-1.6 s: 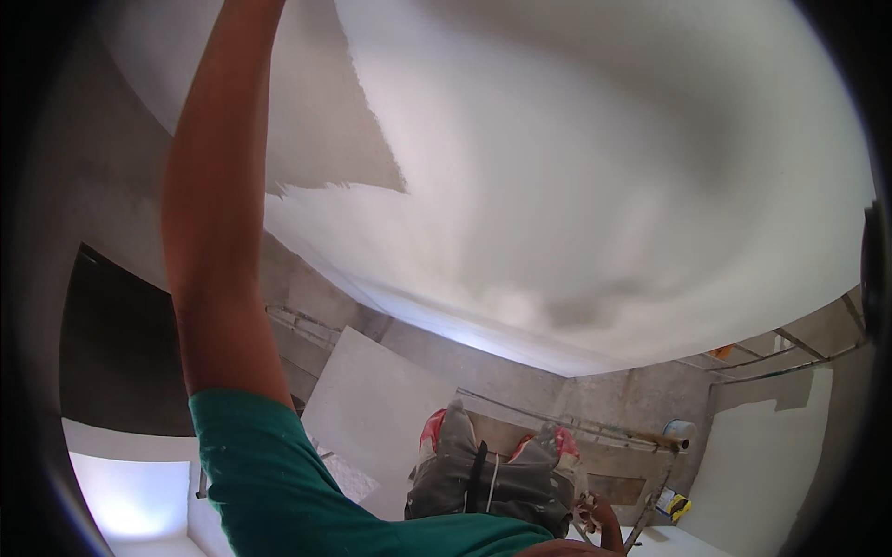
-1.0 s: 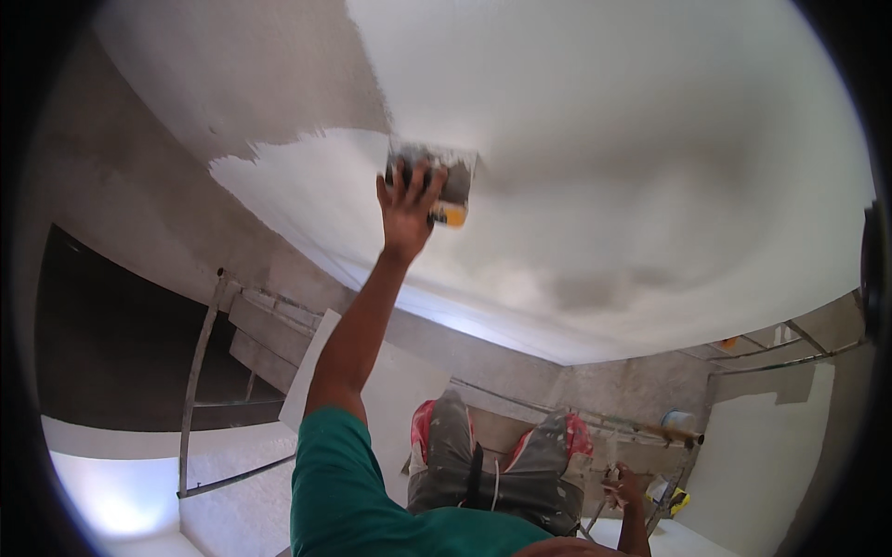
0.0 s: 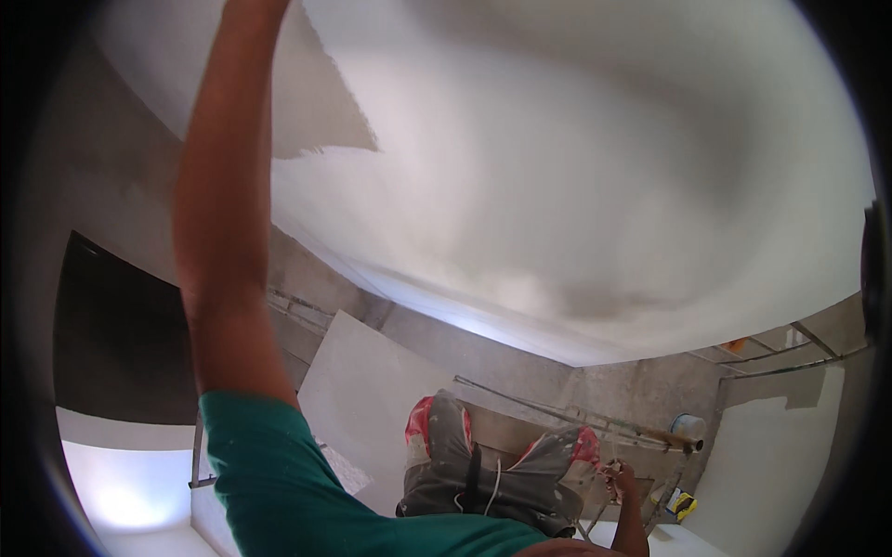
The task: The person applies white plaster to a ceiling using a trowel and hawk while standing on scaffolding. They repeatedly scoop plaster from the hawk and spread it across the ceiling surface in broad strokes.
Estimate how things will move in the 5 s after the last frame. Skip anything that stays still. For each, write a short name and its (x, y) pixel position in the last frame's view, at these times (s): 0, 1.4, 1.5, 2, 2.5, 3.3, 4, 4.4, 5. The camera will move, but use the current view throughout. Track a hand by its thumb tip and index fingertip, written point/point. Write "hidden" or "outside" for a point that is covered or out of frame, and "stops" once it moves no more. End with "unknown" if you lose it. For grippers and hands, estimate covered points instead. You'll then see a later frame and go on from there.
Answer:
wide plastering blade with yellow and black grip: hidden hidden hidden hidden hidden hidden (535, 27) (562, 70) (546, 178)
metal putty knife: (610, 457) (629, 483) (631, 481) (625, 480) (620, 479) (627, 456) (632, 434) (628, 430) (623, 426)
right hand: (605, 472)/(608, 466) (620, 502)/(623, 497) (621, 501)/(624, 496) (612, 496)/(613, 496) (612, 497)/(614, 494) (602, 468)/(603, 468) (626, 454)/(627, 452) (609, 448)/(610, 447) (612, 442)/(615, 438)

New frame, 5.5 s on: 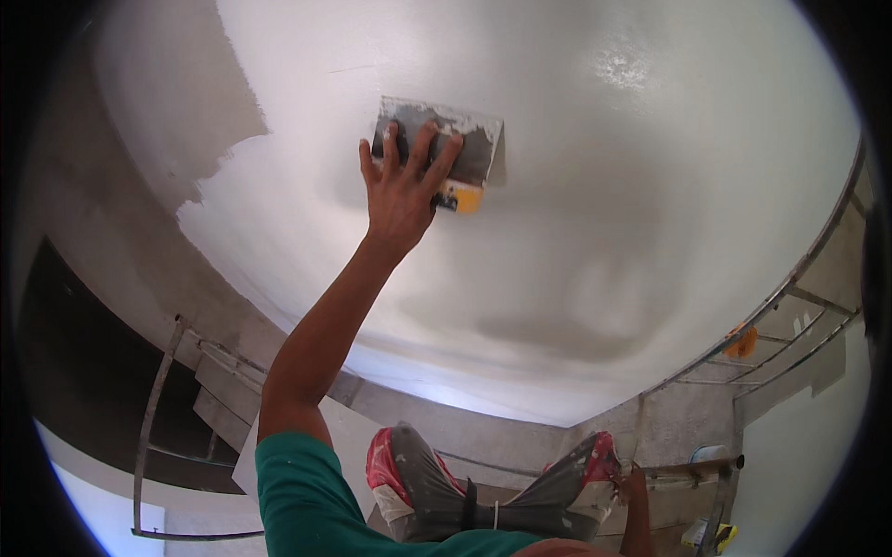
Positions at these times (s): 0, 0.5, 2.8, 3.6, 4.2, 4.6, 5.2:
wide plastering blade with yellow and black grip: (438, 150) hidden hidden (437, 343) (463, 357) (288, 105) (271, 49)
metal putty knife: (626, 454) (653, 479) (630, 446) (546, 377) (533, 359) (574, 389) (611, 434)
left hand: (416, 167)/(455, 126) outside outside (445, 369)/(426, 342) (455, 375)/(477, 350) (286, 131)/(276, 91) (257, 36)/outside
right hand: (608, 473)/(616, 470) (633, 501)/(640, 494) (619, 467)/(622, 470) (555, 407)/(561, 385) (548, 388)/(549, 351) (579, 417)/(576, 405) (605, 463)/(606, 461)

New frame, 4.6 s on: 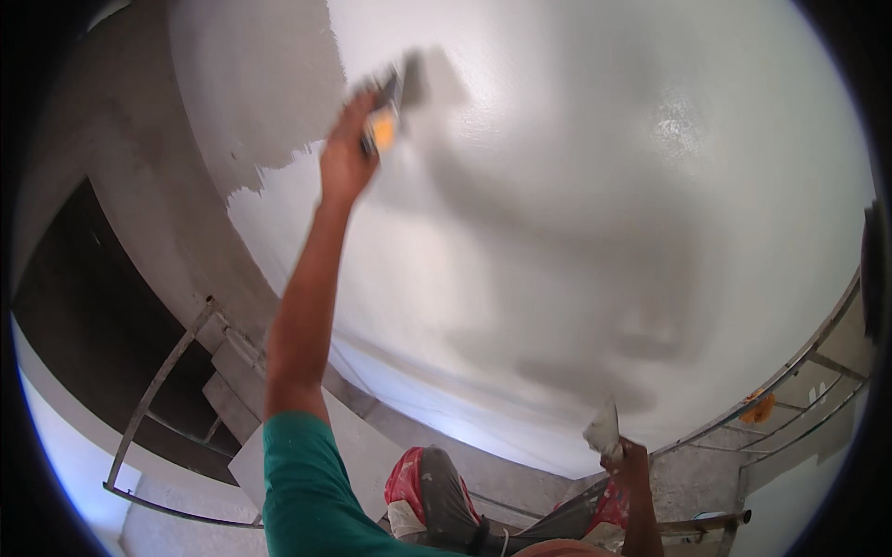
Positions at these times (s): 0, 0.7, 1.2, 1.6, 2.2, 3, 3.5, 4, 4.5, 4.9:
wide plastering blade with yellow and black grip: (385, 111) (372, 52) (416, 135) (418, 115) (420, 95) outside (254, 505) (364, 461) outside outside
metal putty knife: (605, 432) (631, 479) (655, 451) (706, 487) (705, 496) (697, 526) outside (779, 487) (794, 415) (800, 410)
left hand: (376, 137)/(377, 95) (359, 36)/outside (402, 172)/(420, 115) outside (412, 126)/(433, 76) outside (261, 511)/(253, 509) (354, 485)/(351, 481) outside outside
right hand: (606, 458)/(604, 446) (621, 506)/(623, 504) (648, 486)/(650, 479) (694, 524)/(698, 522) (697, 533)/(703, 530) outside/(710, 544) outside (770, 544)/(775, 517) (803, 460)/(797, 455) (804, 450)/(804, 452)

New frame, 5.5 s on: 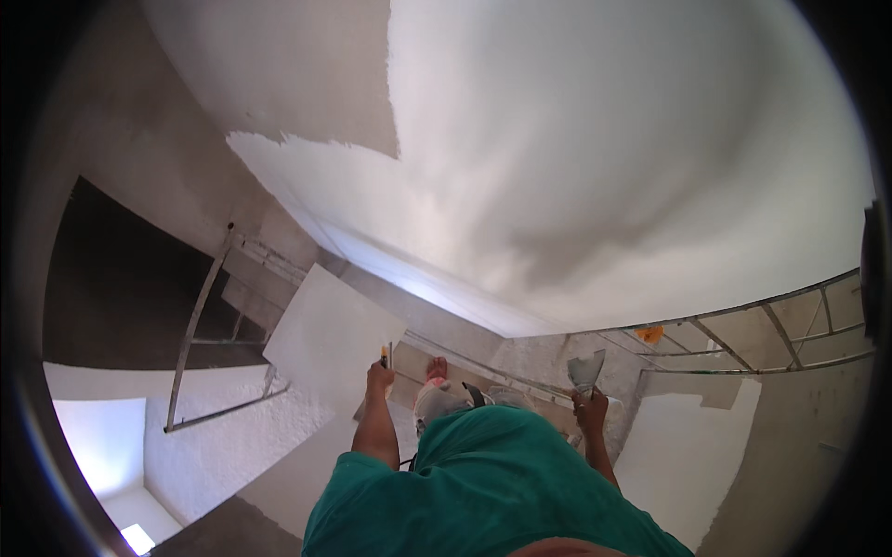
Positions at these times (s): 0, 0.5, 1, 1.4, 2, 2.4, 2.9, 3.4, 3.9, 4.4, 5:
wide plastering blade with yellow and black grip: (387, 358) (396, 337) (435, 346) (435, 380) (447, 370) (464, 321) (403, 363) (411, 308) (447, 355) (592, 27) (564, 57)
metal putty knife: (585, 373) (587, 368) (600, 389) (606, 393) (602, 393) (606, 398) (573, 400) (566, 398) (590, 396) (584, 388) (560, 398)
left hand: (388, 369)/(386, 365) (388, 351)/(389, 337) (433, 358)/(436, 339) (431, 396)/(431, 380) (440, 385)/(444, 365) (449, 338)/(461, 317) (395, 377)/(401, 366) (394, 322)/(404, 308) (432, 364)/(442, 348) (539, 38)/(613, 23) unknown
right hand: (575, 392)/(578, 395) (574, 390)/(577, 387) (591, 411)/(595, 406) (599, 413)/(600, 411) (595, 417)/(599, 410) (596, 419)/(598, 413) (560, 420)/(564, 417) (551, 418)/(555, 415) (581, 418)/(584, 414) (573, 408)/(577, 405) (550, 415)/(554, 416)

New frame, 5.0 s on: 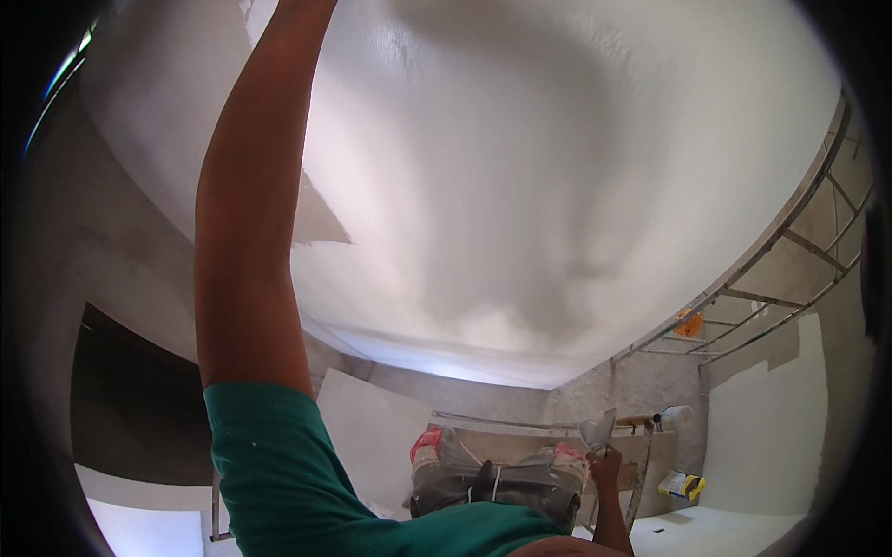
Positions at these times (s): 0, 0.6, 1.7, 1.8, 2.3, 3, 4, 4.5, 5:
wide plastering blade with yellow and black grip: (400, 71) (410, 105) hidden hidden (384, 177) (274, 62) (345, 172) (374, 214) (413, 280)
metal putty knife: (598, 433) (605, 432) (590, 424) (589, 423) (588, 412) (559, 411) (555, 403) (552, 398) (539, 393)
left hand: outside (377, 109)/(407, 66) (302, 40)/outside (306, 45)/(309, 2) (381, 192)/(397, 165) (256, 62)/(261, 19) (303, 144)/(311, 110) (358, 220)/(365, 196) (403, 289)/(420, 275)
right hand: (591, 455)/(597, 455) (599, 456)/(601, 451) (587, 448)/(590, 444) (586, 445)/(590, 442) (584, 434)/(588, 429) (556, 434)/(561, 430) (553, 421)/(556, 417) (550, 415)/(552, 410) (540, 409)/(541, 404)

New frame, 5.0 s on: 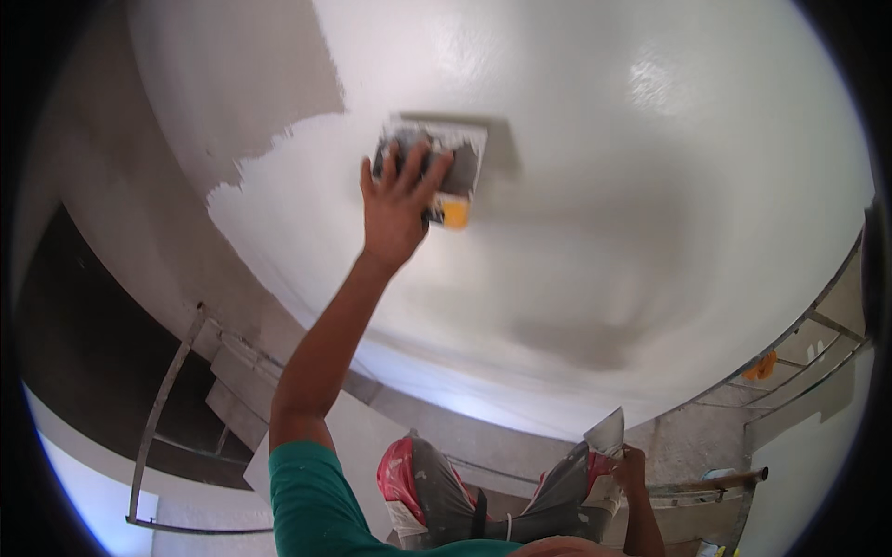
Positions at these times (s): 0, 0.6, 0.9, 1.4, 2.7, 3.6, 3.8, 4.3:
wide plastering blade with yellow and black grip: (435, 167) (451, 186) (461, 196) (473, 211) (466, 296) (308, 545) (297, 488) (280, 459)
metal putty knife: (608, 436) (600, 440) (602, 440) (605, 440) (612, 437) (654, 402) (662, 404) (702, 371)
left hand: (415, 191)/(447, 150) outside outside (457, 224)/(490, 199) (455, 319)/(473, 288) outside (295, 506)/(295, 507) (280, 479)/(286, 459)
right hand: (607, 461)/(609, 454) (598, 464)/(603, 454) (598, 466)/(605, 455) (604, 467)/(609, 458) (612, 463)/(614, 454) (671, 484)/(678, 455) (676, 499)/(685, 466) (724, 461)/(726, 434)

